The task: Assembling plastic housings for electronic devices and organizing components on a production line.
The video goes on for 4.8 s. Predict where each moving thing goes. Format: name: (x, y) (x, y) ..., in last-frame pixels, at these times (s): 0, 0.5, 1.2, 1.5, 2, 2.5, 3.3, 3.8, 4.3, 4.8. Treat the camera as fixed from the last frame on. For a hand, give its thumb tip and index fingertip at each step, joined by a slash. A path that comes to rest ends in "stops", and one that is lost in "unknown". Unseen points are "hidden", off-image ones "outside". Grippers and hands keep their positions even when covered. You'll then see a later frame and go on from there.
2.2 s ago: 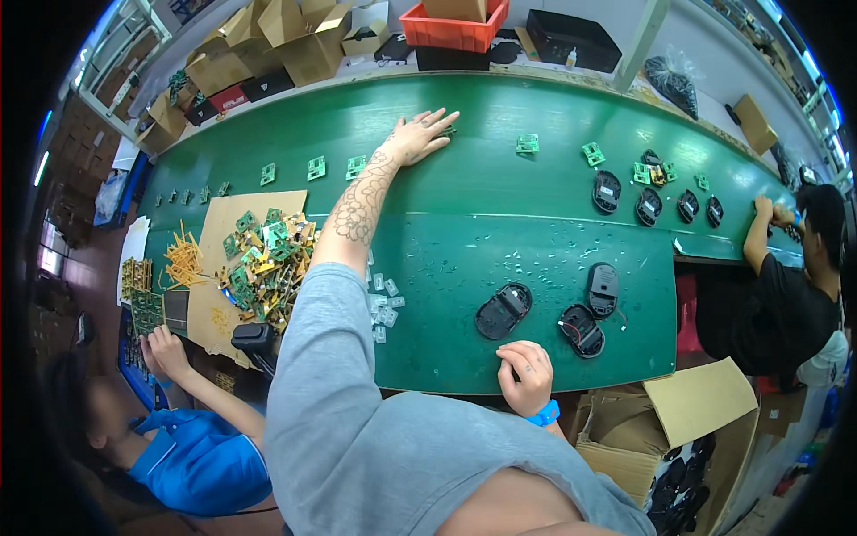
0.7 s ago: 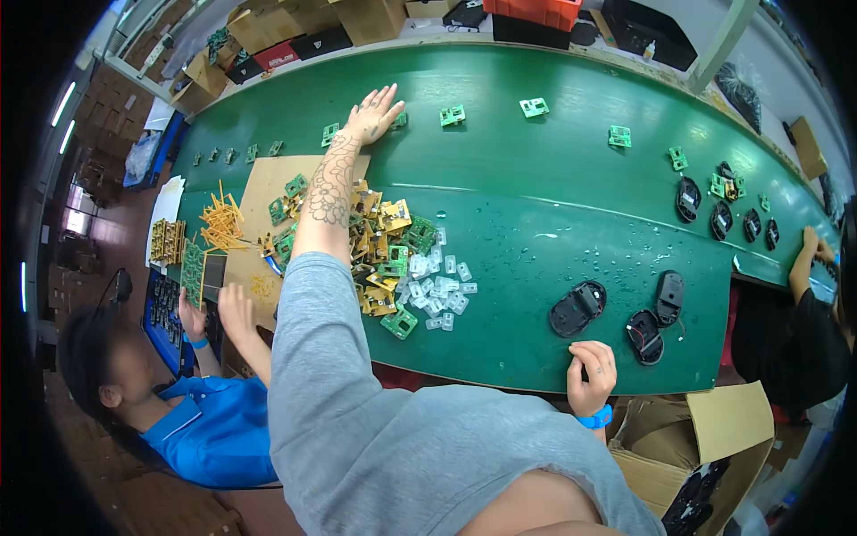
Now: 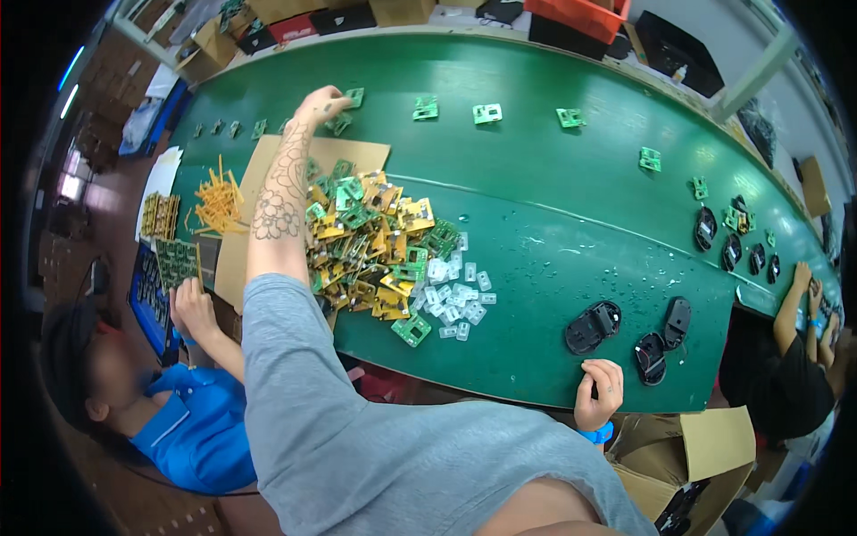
small green circuit board: (352, 98) (376, 99) stops
small green circuit board: (339, 123) (321, 103) (325, 96) stops
small green circuit board: (285, 127) (285, 127) (284, 116) (283, 112) (284, 103) (286, 94) stops
left hand: (351, 103)/(341, 88) (321, 112)/(321, 96) (297, 130)/(290, 124) (288, 109)/(275, 106) (283, 101)/(279, 102) (270, 114)/(264, 118) outside outside outside (472, 130)/(457, 103)
right hand: (585, 378)/(584, 370) (589, 375)/(586, 368) (591, 386)/(588, 378) (593, 384)/(591, 375) (592, 381)/(590, 373) (592, 376)/(589, 368) (585, 375)/(582, 371) (588, 379)/(586, 375) (627, 325)/(623, 315) (498, 153)/(515, 116)

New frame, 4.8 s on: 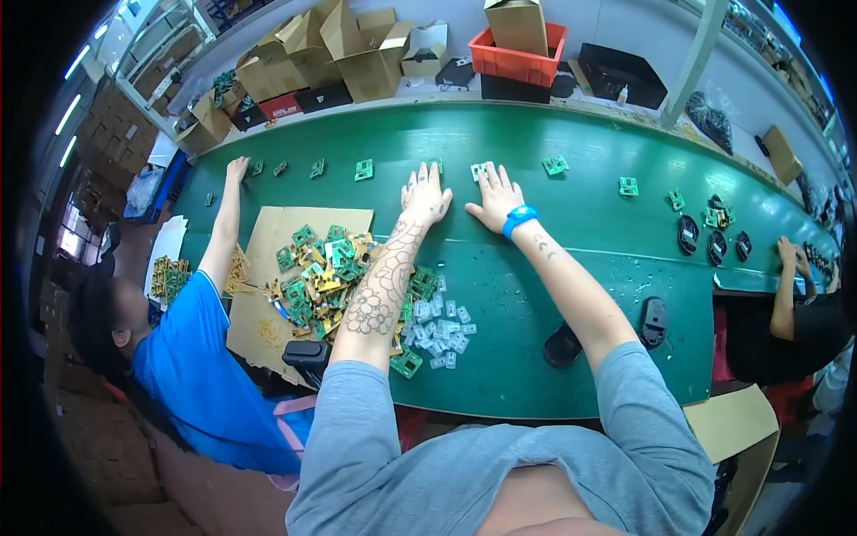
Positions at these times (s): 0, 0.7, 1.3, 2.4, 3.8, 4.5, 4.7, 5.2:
black mouse housing: (562, 344) (562, 344) (562, 344) (567, 333) hidden (560, 324) stops
small clear plastic lens: hidden hidden hidden (468, 307) (481, 306) (553, 319) (560, 324) (559, 326)
left hand: (445, 186)/(430, 163) (435, 182)/(423, 155) (468, 340)/(457, 303) (441, 297)/(439, 283) (469, 300)/(474, 292) (538, 324)/(537, 320) (547, 323)/(548, 321) (542, 326)/(547, 319)
right hand: (470, 203)/(481, 167) (496, 190)/(509, 156) (581, 182)/(595, 164) (571, 328)/(569, 302) unknown

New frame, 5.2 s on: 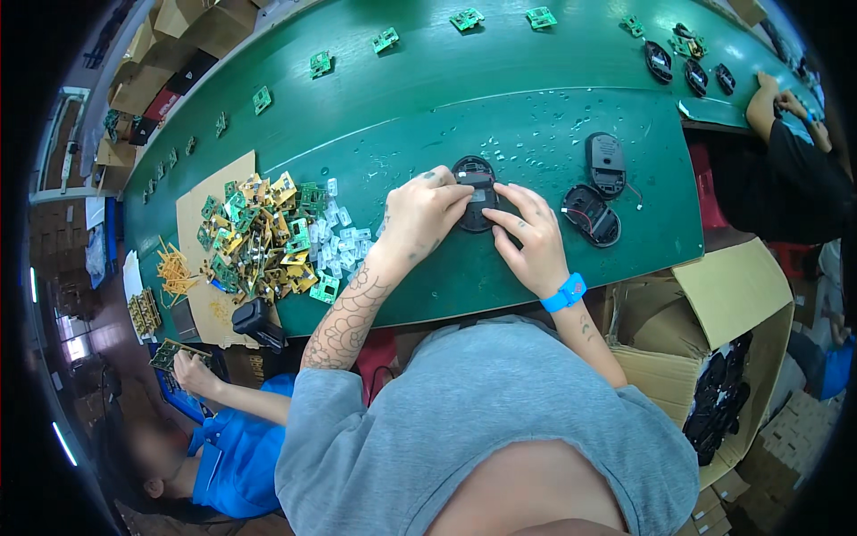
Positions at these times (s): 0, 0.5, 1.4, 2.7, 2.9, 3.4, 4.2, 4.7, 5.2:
black mouse housing: (474, 193) (475, 192) (533, 56) (596, 51) stops
black mouse housing: (605, 163) (605, 163) (605, 163) (592, 164) (547, 100) (458, 165) stops
black mouse housing: (591, 216) (591, 216) (591, 216) (591, 216) (591, 216) (591, 222) (558, 185) stops
small clear plastic lens: (478, 196) (473, 196) (525, 59) (581, 54) (581, 54) hidden hidden hidden hidden
small clear plastic lens: hidden hidden hidden hidden hidden hidden (373, 177) (458, 168) (460, 163)
left hand: (461, 201)/(465, 191) (468, 159)/(467, 149) (497, 47)/(487, 52) (580, 150)/(595, 133) (528, 121)/(534, 104) (419, 192)/(410, 172) (368, 185)/(359, 188) (450, 168)/(449, 165) (455, 145)/(451, 131)
right hand: (499, 230)/(487, 214) (593, 246)/(587, 235) (660, 236)/(656, 228) (659, 240)/(654, 230) (661, 240)/(656, 230) (623, 232)/(619, 209) (574, 222)/(586, 193) (577, 228)/(575, 211) (578, 225)/(575, 209)

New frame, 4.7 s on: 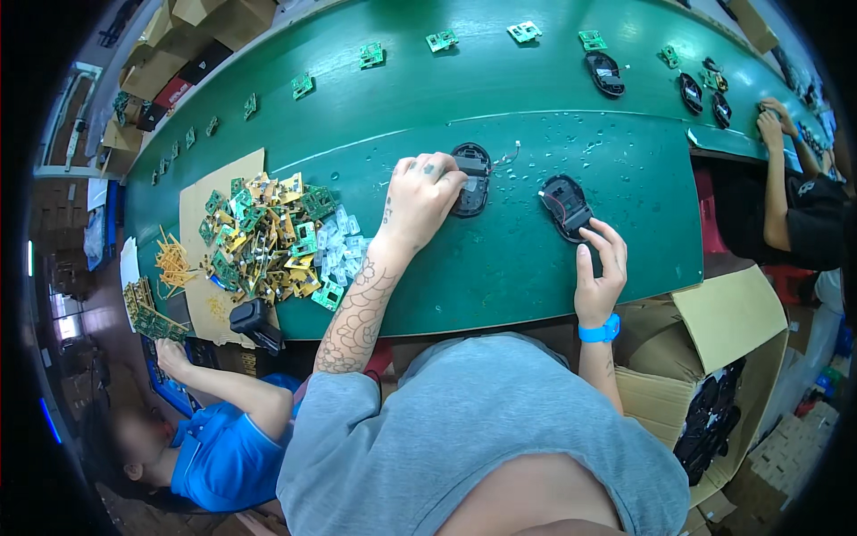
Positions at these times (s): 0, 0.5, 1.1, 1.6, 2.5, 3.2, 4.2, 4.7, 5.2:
black mouse housing: (469, 180) (469, 180) (456, 124) (524, 73) (578, 69) (573, 88) stops
black mouse housing: (566, 208) (568, 207) (564, 205) (564, 204) (557, 202) (498, 223) (471, 225) stops
small clear plastic lens: (469, 184) (471, 178) (454, 125) (520, 72) hidden hidden hidden hidden hidden
small clear plastic lens: hidden hidden hidden hidden hidden hidden (436, 194) (434, 201) (424, 207)
left hand: (461, 183)/(459, 179) (467, 161)/(465, 146) (432, 119)/(427, 120) (501, 80)/(491, 79) (569, 86)/(571, 70) (340, 209)/(330, 203) (421, 201)/(421, 190) (427, 206)/(427, 201) (411, 216)/(410, 214)
right hand: (581, 249)/(581, 233) (583, 246)/(581, 230) (581, 248)/(581, 233) (577, 248)/(577, 234) (558, 245)/(566, 218) (509, 221)/(513, 212) (569, 244)/(561, 232) (561, 244)/(552, 231) (500, 266)/(487, 239)

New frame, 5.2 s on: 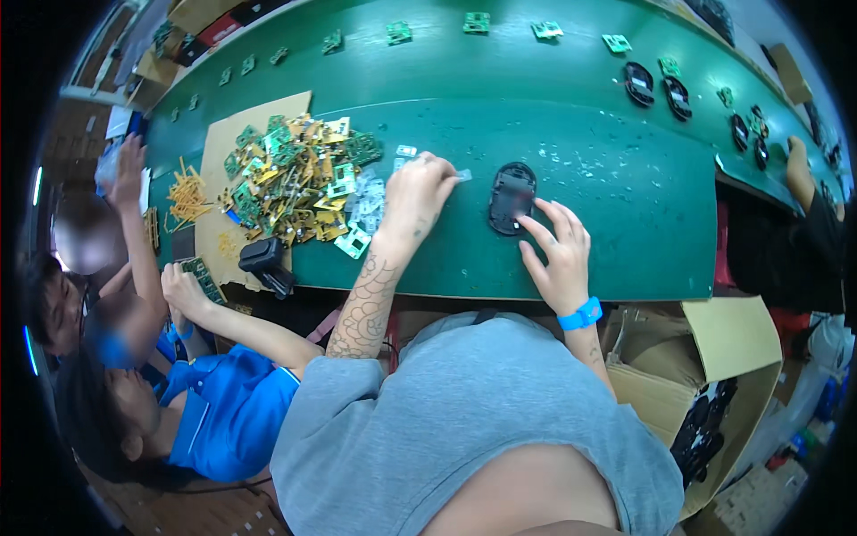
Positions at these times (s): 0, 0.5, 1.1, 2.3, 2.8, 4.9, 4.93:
black mouse housing: (512, 198) (510, 202) (511, 193) (504, 195) (503, 193) (632, 80) (632, 80)
small clear plastic lens: (463, 176) (511, 202) (514, 200) (510, 196) (502, 196) hidden hidden
left hand: (449, 182)/(449, 180) (496, 199)/(496, 198) (499, 202)/(495, 198) (494, 201)/(491, 195) (488, 165)/(488, 154) unknown
right hand: (527, 245)/(521, 216) (523, 240)/(522, 221) (529, 206)/(539, 210) (535, 206)/(537, 201) (535, 203)/(533, 201) (700, 424)/(707, 421) (695, 424)/(705, 425)

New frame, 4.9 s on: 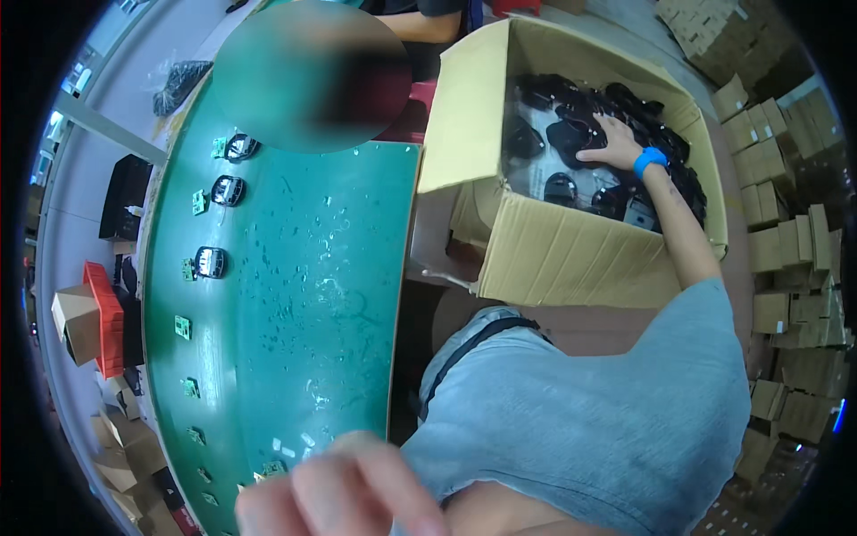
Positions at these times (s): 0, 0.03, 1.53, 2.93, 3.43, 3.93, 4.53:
bunch of black mouse housings: hidden hidden hidden (472, 34) (302, 237) stops
left hand: outside outside (306, 420)/(292, 404) (302, 447)/(295, 442) (325, 465)/(319, 461) (310, 404)/(304, 389) (324, 384)/(320, 367)
right hand: (581, 132)/(581, 116) (583, 134)/(588, 115) (632, 117)/(619, 96) (486, 20)/(473, 20) (296, 224)/(282, 216) (378, 187)/(359, 160) (543, 111)/(556, 70)

